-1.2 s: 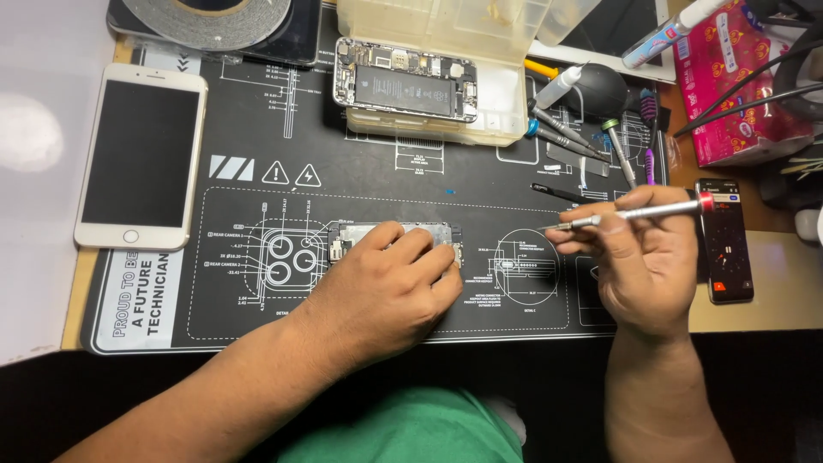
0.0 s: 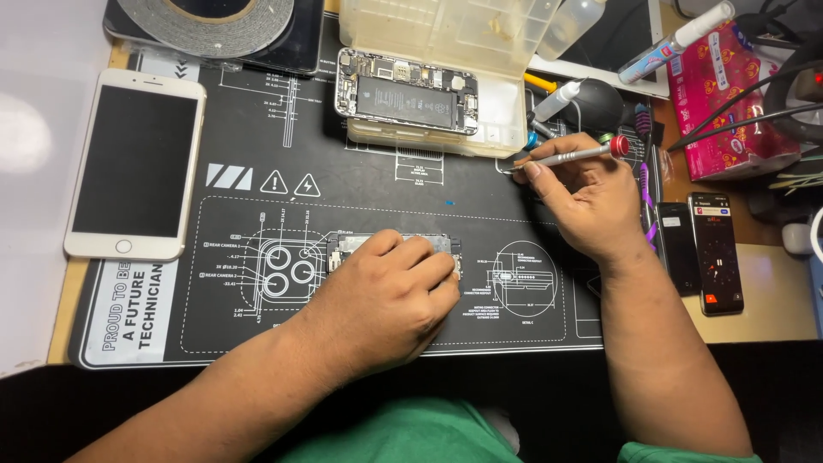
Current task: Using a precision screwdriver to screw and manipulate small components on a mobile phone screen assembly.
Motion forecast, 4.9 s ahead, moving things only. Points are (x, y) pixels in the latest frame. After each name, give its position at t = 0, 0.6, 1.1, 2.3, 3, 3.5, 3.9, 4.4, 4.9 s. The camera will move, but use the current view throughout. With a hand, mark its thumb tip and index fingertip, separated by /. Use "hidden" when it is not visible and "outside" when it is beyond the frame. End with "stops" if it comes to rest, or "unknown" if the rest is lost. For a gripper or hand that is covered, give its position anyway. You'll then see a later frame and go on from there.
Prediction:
silver precision screwdriver with red cap: (572, 156) (518, 191) (514, 196) (516, 201) (518, 201) (560, 213) (544, 282) (531, 272) (520, 275)
left hand: (446, 291)/(433, 292) (450, 252)/(445, 235) (460, 255)/(449, 262) (464, 261)/(436, 266) (460, 261)/(438, 262) (438, 253)/(426, 245) (382, 305)/(385, 229) (360, 318)/(369, 235) (360, 317)/(367, 237)
right hand: (532, 165)/(534, 158) (509, 207)/(500, 202) (498, 215)/(490, 212) (497, 221)/(492, 215) (501, 221)/(494, 212) (525, 235)/(525, 223) (506, 288)/(505, 275) (492, 278)/(489, 269) (481, 283)/(479, 267)

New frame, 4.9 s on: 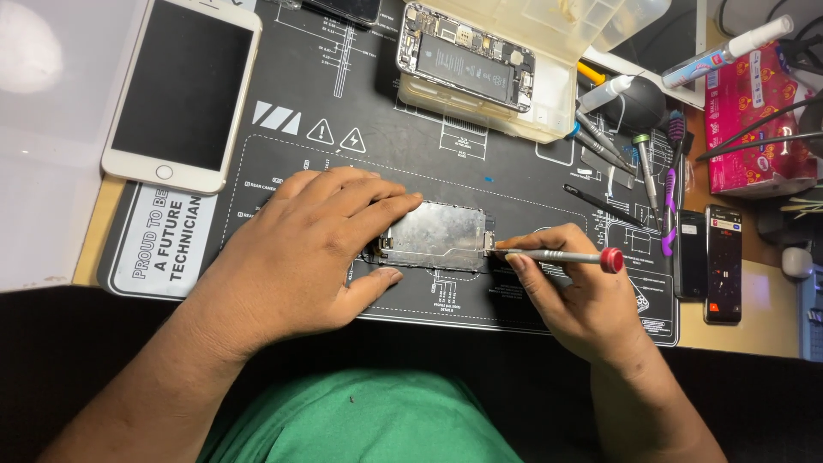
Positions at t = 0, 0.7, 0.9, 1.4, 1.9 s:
silver precision screwdriver with red cap: (559, 256) (546, 244) (544, 252) (544, 242) (546, 244)
right hand: (518, 260)/(517, 244) (549, 257)/(594, 229) (533, 261)/(594, 244) (547, 258)/(598, 234) (547, 250)/(600, 239)

